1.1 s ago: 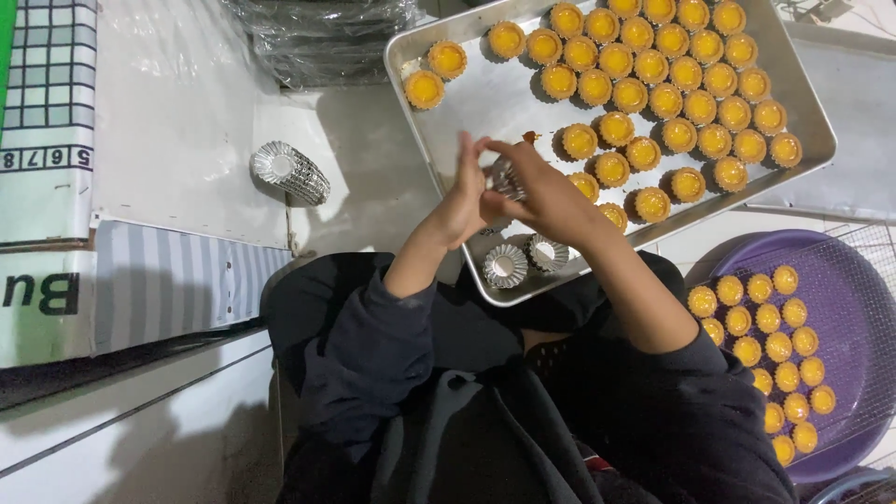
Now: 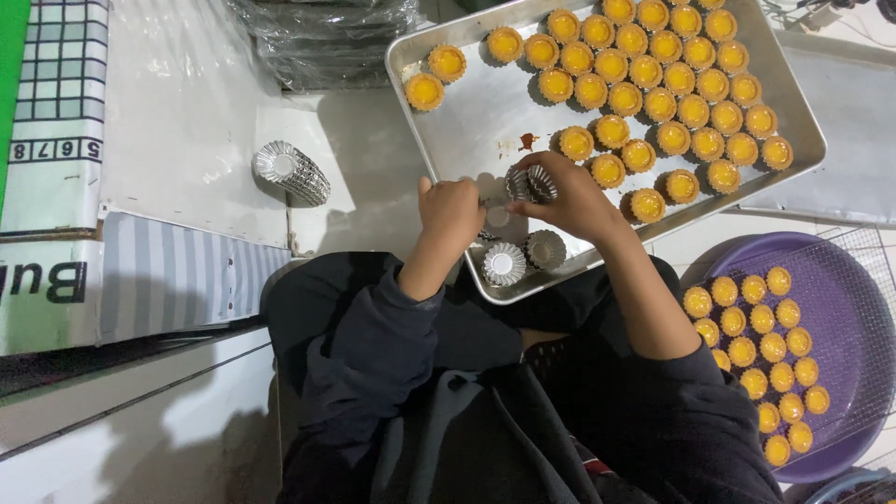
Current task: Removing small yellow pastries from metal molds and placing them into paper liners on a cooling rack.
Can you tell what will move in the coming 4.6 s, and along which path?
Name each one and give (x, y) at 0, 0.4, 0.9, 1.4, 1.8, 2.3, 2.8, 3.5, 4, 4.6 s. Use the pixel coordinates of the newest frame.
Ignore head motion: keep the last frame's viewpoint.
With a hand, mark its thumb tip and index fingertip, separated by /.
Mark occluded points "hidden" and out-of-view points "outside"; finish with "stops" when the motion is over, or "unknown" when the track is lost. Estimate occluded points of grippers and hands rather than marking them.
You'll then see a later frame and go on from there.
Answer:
stack of fluted metal molds: (531, 183) (496, 214) (480, 219) (486, 213) stops
yellow tart: (424, 91) (424, 91) (424, 91) (424, 91) (435, 98) (452, 123) (471, 150) (454, 157) stops
yellow tart: (447, 62) (447, 62) (447, 62) (447, 62) (447, 62) (447, 62) (447, 62) hidden hidden (445, 105)
fluted metal mold: hidden hidden hidden hidden hidden (494, 149) (393, 98) (406, 115) (437, 138) (402, 112)
fluted metal mold: hidden hidden hidden hidden hidden hidden hidden (436, 81) (458, 127) (396, 97)
left hand: (475, 205)/(468, 217) (461, 199)/(460, 211) (456, 176)/(448, 176) (428, 149)/(422, 151) (416, 136)/(394, 101) (506, 173)/(494, 114) (418, 115)/(387, 67) (439, 108)/(401, 70) (471, 148)/(448, 104) (412, 118)/(396, 69)
right hand: (514, 211)/(520, 165) (493, 242)/(487, 200) (476, 246)/(478, 198) (470, 160)/(457, 112) (458, 119)/(429, 73) (525, 145)/(491, 149) (477, 187)/(464, 142) (444, 60)/(427, 70) (473, 102)/(445, 119) (450, 122)/(447, 83)

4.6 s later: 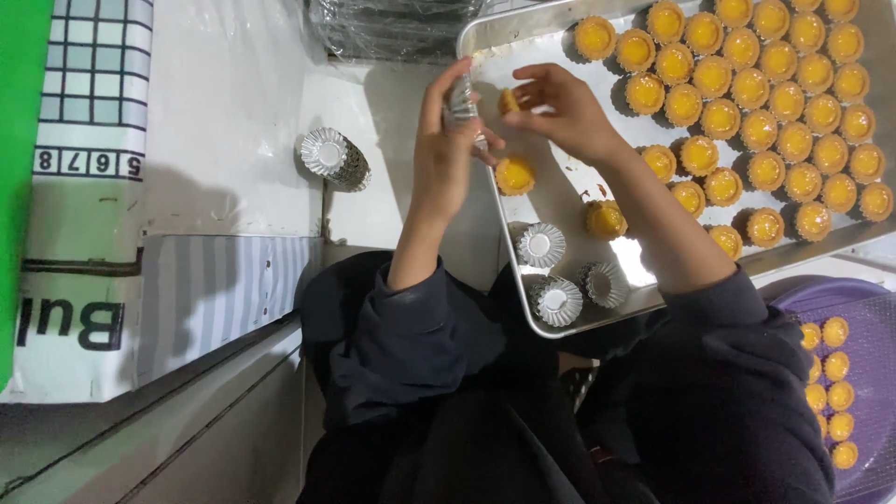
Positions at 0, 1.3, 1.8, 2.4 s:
yellow tart: (510, 104) (527, 66) stops
yellow tart: (594, 38) hidden (549, 125) (546, 124)
fluted metal mold: (465, 118) (500, 148) (463, 140) hidden
fluted metal mold: hidden (531, 135) (461, 128) hidden
left hand: (475, 126)/(465, 64) (549, 159)/(529, 107) (442, 106)/(469, 85) (585, 228)/(573, 227)
right hand: (512, 125)/(515, 77) (562, 116)/(524, 132) (574, 107)/(571, 75) (619, 117)/(634, 67)

